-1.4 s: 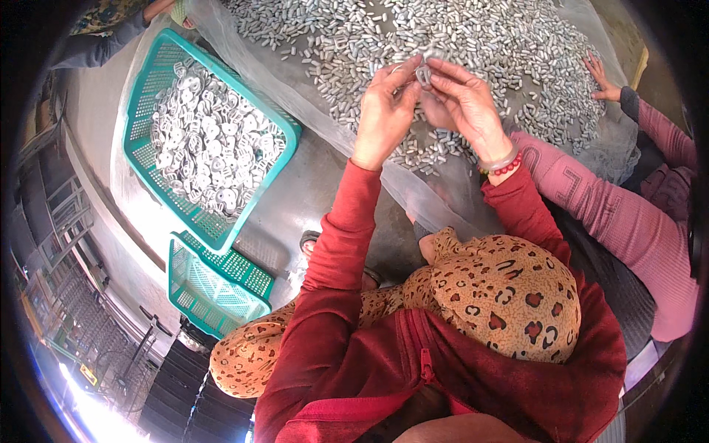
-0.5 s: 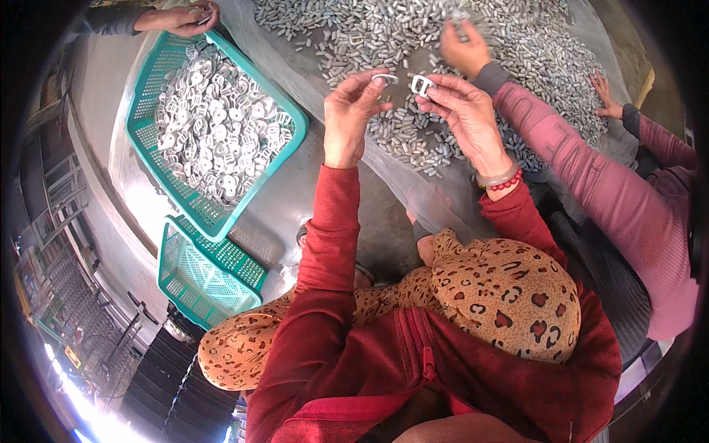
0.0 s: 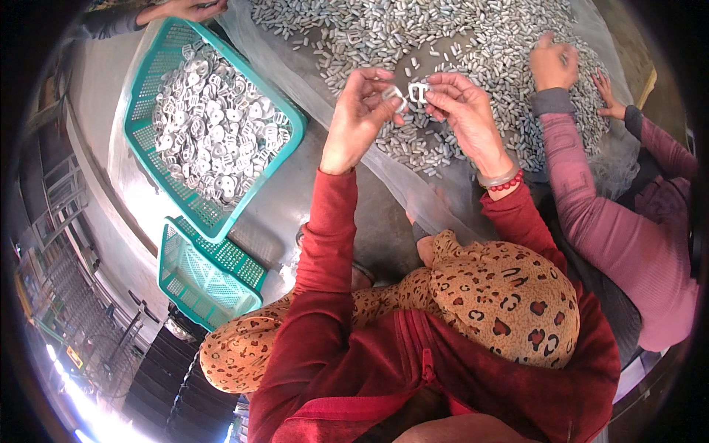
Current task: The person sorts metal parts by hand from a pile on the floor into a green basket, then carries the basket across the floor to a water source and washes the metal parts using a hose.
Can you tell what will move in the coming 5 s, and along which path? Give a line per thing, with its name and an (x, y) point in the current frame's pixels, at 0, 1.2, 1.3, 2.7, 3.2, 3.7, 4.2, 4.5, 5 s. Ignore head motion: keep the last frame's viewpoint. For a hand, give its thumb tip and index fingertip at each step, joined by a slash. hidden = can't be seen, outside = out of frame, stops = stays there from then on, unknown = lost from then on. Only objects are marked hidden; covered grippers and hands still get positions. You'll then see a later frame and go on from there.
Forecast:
rounded silver metal part: hidden hidden hidden hidden (152, 187) (152, 187) (152, 187) (152, 187) (170, 165)
left hand: (398, 99)/(394, 82) (369, 32)/(372, 24) (367, 32)/(370, 25) (402, 46)/(393, 41) (128, 234)/(128, 230) (157, 231)/(152, 230) (166, 216)/(168, 218) (148, 205)/(148, 199) (165, 166)/(166, 172)
right hand: (434, 94)/(429, 84) (415, 162)/(398, 146) (417, 161)/(399, 146) (436, 108)/(426, 97) (305, 62)/(268, 52) (244, 146)/(239, 118) (252, 154)/(246, 140) (249, 148)/(249, 134) (250, 144)/(256, 133)

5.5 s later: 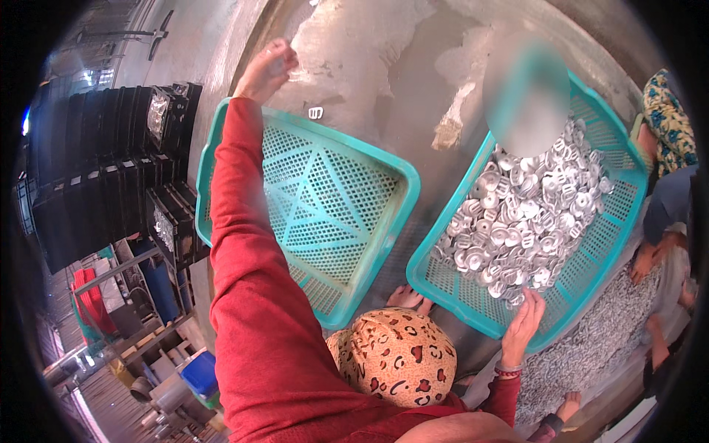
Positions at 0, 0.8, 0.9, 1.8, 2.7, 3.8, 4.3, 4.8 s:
empty teal plastic basket: (308, 208) (308, 208) (308, 208) (290, 206) (132, 385) hidden (569, 7) hidden
small silver metal part: hidden hidden hidden hidden hidden hidden (345, 34) outside
left hand: (287, 55)/(292, 50) (552, 177)/(555, 145) (530, 237)/(578, 189) (365, 266)/(353, 242) (94, 362)/(91, 339) unknown
right hand: (528, 302)/(527, 289) (515, 308)/(529, 291) (488, 312)/(503, 292) (475, 314)/(481, 297) unknown

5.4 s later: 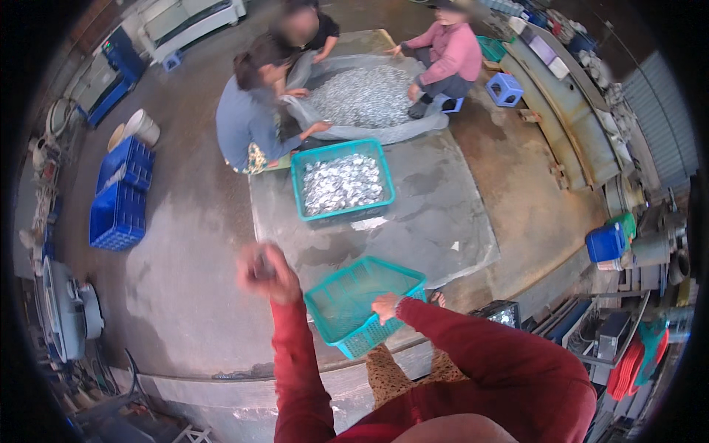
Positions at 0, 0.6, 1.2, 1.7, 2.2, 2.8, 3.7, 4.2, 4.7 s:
empty teal plastic basket: (360, 305) (647, 260) (641, 292) (656, 145) (625, 77) (565, 17) outside outside outside
left hand: (274, 252)/(255, 257) (461, 234)/(458, 229) (515, 215)/(511, 212) (545, 148)/(542, 142) (523, 84)/(517, 81) (497, 68)/(491, 69) outside outside outside
right hand: (383, 328)/(378, 317) (604, 277)/(596, 283) (618, 343)/(611, 342) (651, 223)/(647, 218) (620, 128)/(617, 131) (571, 47)/(566, 46) (526, 1)/(521, 1) outside outside

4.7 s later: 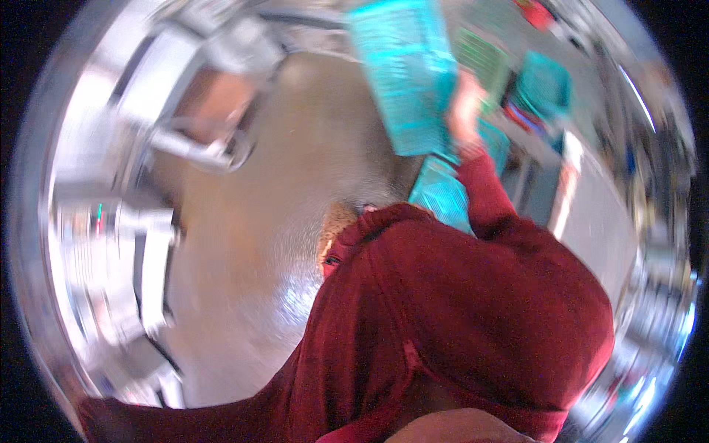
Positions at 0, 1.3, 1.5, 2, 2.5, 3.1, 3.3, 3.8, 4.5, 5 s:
empty teal plastic basket: (404, 75) (477, 68) (475, 46) hidden hidden (483, 66) stops
left hand: (149, 238)/(146, 229) (295, 23)/(298, 23) (313, 76)/(306, 80) (332, 130)/(331, 133) (368, 243)/(369, 244) (426, 232)/(441, 244) (420, 239)/(433, 255) (419, 333)/(422, 337) (285, 279)/(282, 290) (202, 407)/(213, 417)
right hand: (467, 80)/(462, 82) (482, 58)/(487, 57) (487, 52)/(494, 50) (423, 54)/(418, 57) (323, 76)/(324, 78) (217, 215)/(219, 210) (228, 294)/(230, 294) (264, 254)/(265, 252) (250, 131)/(257, 119) (179, 123)/(185, 124)

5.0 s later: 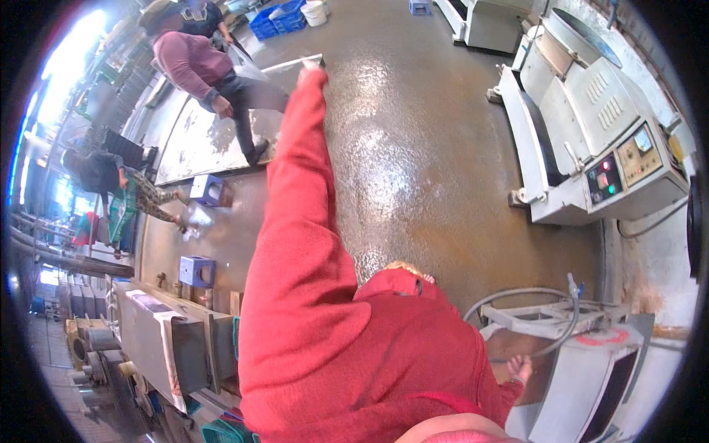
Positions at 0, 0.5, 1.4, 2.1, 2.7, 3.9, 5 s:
teal basket of metal parts: (122, 216) (122, 216) (122, 216) (122, 216) (122, 216) (407, 253) (401, 251)
gray hose with blue valve: (574, 319) (574, 319) (574, 319) (481, 256) (477, 282) (432, 291) (453, 294)
left hand: (308, 72)/(294, 71) (405, 196)/(405, 200) (403, 294)/(403, 288) (396, 275)/(392, 266) (471, 234)/(460, 236) (370, 238)/(363, 229) (419, 271)/(425, 274)
right hand: (529, 354)/(523, 354) (540, 347)/(539, 351) (553, 324)/(552, 330) (487, 296)/(496, 297) (491, 318)/(498, 322) (444, 301)/(446, 297) (460, 297)/(462, 296)

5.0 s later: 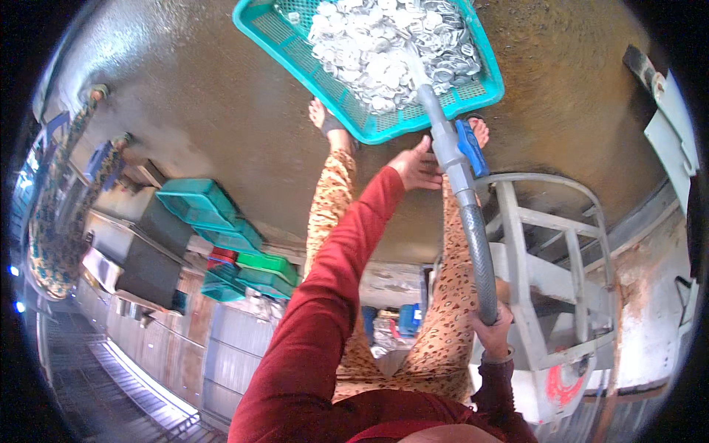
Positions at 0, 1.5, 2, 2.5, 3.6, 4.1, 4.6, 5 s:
teal basket of metal parts: (377, 53) outside (384, 32) (340, 5) stops
gray hose with blue valve: (472, 221) (395, 216) (430, 218) (456, 207) (435, 261) (325, 215) (307, 303) outside
right hand: (468, 312)/(474, 307) (409, 315)/(417, 319) (420, 308)/(431, 303) (460, 297)/(465, 294) (443, 359)/(457, 347) (333, 295)/(352, 285) (311, 355)/(327, 339) outside/(457, 441)

